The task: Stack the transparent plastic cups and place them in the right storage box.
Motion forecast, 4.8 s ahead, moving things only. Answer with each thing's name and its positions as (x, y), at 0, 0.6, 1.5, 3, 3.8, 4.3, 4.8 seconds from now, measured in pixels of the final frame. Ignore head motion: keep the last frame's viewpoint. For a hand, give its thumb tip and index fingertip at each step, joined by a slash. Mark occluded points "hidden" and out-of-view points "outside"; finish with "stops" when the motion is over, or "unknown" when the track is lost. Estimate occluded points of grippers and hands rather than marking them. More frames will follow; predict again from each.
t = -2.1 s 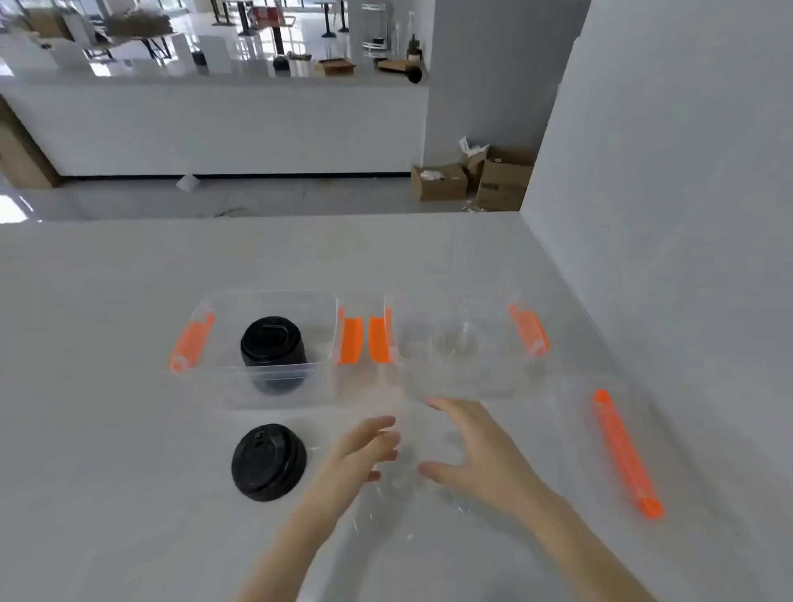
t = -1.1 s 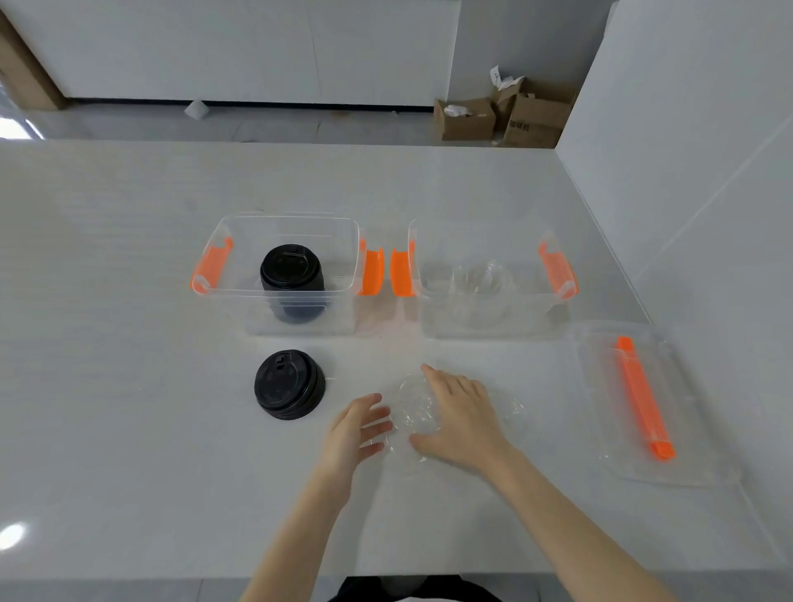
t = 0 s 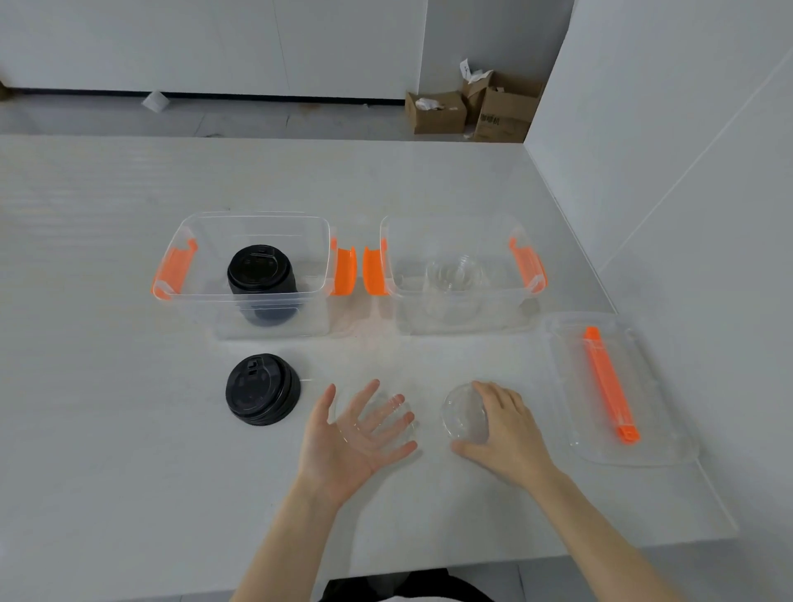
clear plastic cup: (382, 423) (374, 411) (298, 424) (466, 231) (457, 274) stops
clear plastic cup: (470, 413) (377, 405) (296, 419) (467, 226) (457, 272) (455, 265) hidden
clear plastic cup: hidden hidden (378, 423) (467, 222) (457, 270) (455, 263) hidden
left hand: (345, 386)/(388, 381) (342, 371)/(389, 373) (268, 387)/(305, 378) (441, 213)/(445, 220) (434, 263)/(426, 275) (422, 232)/(423, 221) (308, 305)/(314, 299)
right hand: (449, 441)/(474, 377) (358, 456)/(366, 365) (370, 459)/(376, 379) (494, 219)/(489, 220) (488, 256)/(481, 261) (484, 232)/(477, 230) (367, 289)/(353, 286)

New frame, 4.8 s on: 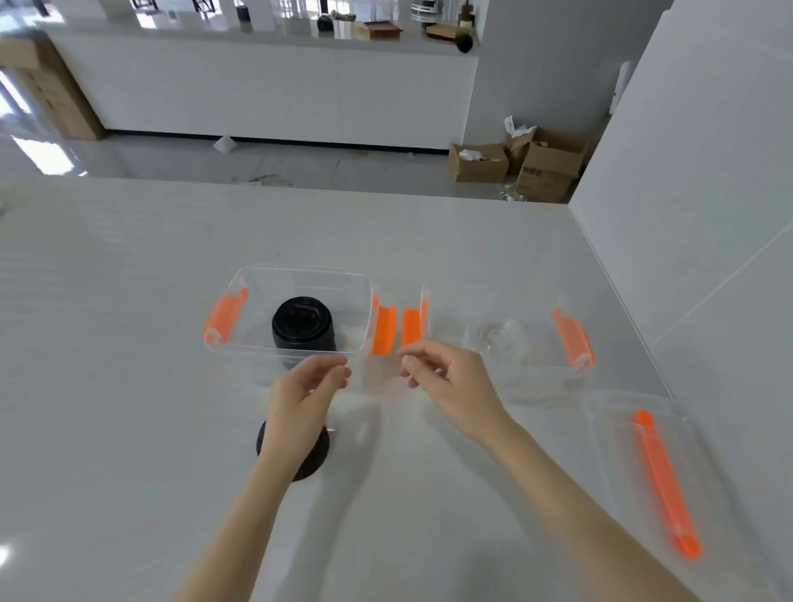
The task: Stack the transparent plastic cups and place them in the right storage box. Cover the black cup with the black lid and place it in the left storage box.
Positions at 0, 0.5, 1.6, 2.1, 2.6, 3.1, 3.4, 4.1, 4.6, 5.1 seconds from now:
black cup lid: (294, 449) (289, 444) (294, 440) (292, 442) (299, 439) (276, 405) (270, 292) (298, 307) stops
left hand: (347, 371)/(354, 366) (266, 442)/(247, 432) (270, 435)/(265, 423) (267, 438)/(276, 435) (274, 435)/(273, 426) (246, 398)/(248, 389) (240, 277)/(242, 274) (279, 296)/(278, 304) (283, 301)/(283, 316) (276, 310)/(278, 317)
right hand: (407, 359)/(393, 356) (312, 427)/(332, 412) (308, 426)/(322, 441) (308, 426)/(324, 450) (317, 425)/(323, 445) (295, 393)/(301, 390) (294, 287)/(299, 292) (317, 305)/(320, 316) (315, 309)/(321, 324) (317, 304)/(313, 313)

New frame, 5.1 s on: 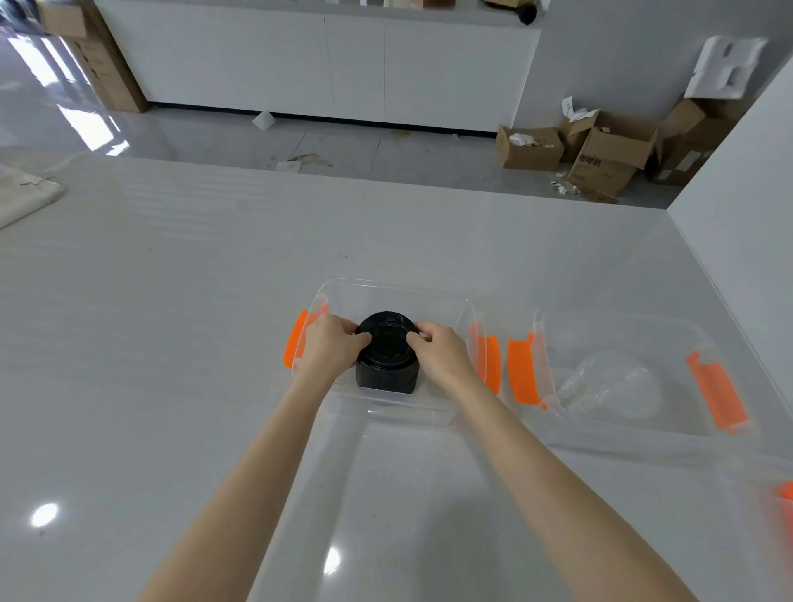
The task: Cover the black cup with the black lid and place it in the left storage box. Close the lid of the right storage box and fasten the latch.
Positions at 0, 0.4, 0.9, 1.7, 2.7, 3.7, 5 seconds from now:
clear plastic cup: (616, 385) (616, 385) (615, 385) (614, 385) (619, 385) (635, 391) hidden
clear box lid with orange handle: (768, 528) (768, 528) (768, 528) (768, 528) (768, 528) (781, 559) (625, 339)
left hand: (368, 337)/(369, 344) (376, 323)/(368, 322) (537, 314)/(515, 281) (588, 378)/(597, 386) (589, 371)/(599, 373) (782, 588)/outside (592, 348)/(583, 384)
right hand: (413, 332)/(404, 339) (411, 327)/(410, 335) (571, 305)/(553, 309) (650, 378)/(646, 374) (652, 383)/(662, 399) outside outside

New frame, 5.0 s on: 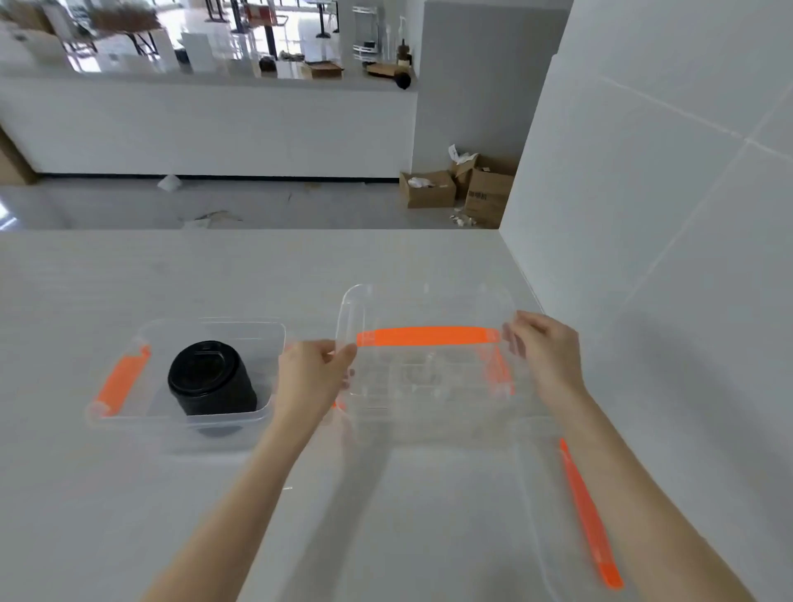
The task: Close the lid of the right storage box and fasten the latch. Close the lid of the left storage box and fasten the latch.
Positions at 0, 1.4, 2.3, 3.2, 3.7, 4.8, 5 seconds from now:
clear box lid with orange handle: (428, 338) (426, 360) stops
clear box lid with orange handle: (589, 511) (589, 511) (589, 507) (652, 575) (320, 453) (187, 360) (187, 361)
left hand: (348, 345)/(345, 376) (357, 363)/(348, 389) (464, 461)/(469, 412) (505, 486)/(488, 418) (239, 421)/(241, 423) (123, 340)/(111, 365) (126, 341)/(121, 362)
right hand: (513, 322)/(506, 335) (493, 335)/(509, 375) (551, 544)/(554, 517) (747, 517)/(727, 519) (453, 354)/(438, 362) (297, 327)/(297, 330) (293, 324)/(299, 318)

